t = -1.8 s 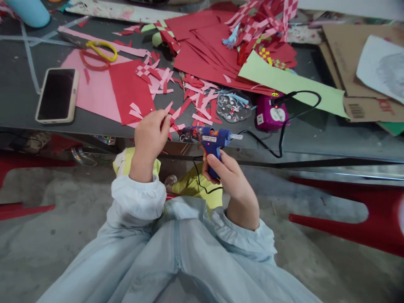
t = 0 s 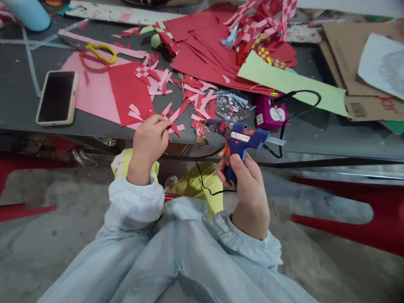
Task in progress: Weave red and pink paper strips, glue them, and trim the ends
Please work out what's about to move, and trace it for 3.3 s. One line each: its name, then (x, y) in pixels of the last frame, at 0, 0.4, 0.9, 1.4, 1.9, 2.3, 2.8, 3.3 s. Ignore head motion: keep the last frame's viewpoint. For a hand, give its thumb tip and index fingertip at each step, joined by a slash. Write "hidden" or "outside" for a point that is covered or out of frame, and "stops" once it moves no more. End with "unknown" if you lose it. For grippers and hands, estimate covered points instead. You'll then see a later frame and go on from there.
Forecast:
blue hot glue gun: (239, 139) (238, 140) (234, 141) (236, 142) (236, 144) (238, 147) (245, 149) (243, 152)
left hand: (164, 129)/(173, 127) (166, 133)/(175, 130) (164, 139)/(177, 134) (163, 136)/(175, 129) (162, 137)/(177, 127) (154, 126)/(158, 113) (161, 125)/(160, 107) (159, 114)/(153, 102)
right hand: (230, 154)/(221, 158) (230, 156)/(221, 160) (227, 156)/(218, 160) (228, 158)/(218, 161) (229, 160)/(219, 164) (232, 163)/(220, 166) (236, 165)/(224, 166) (236, 167)/(223, 168)

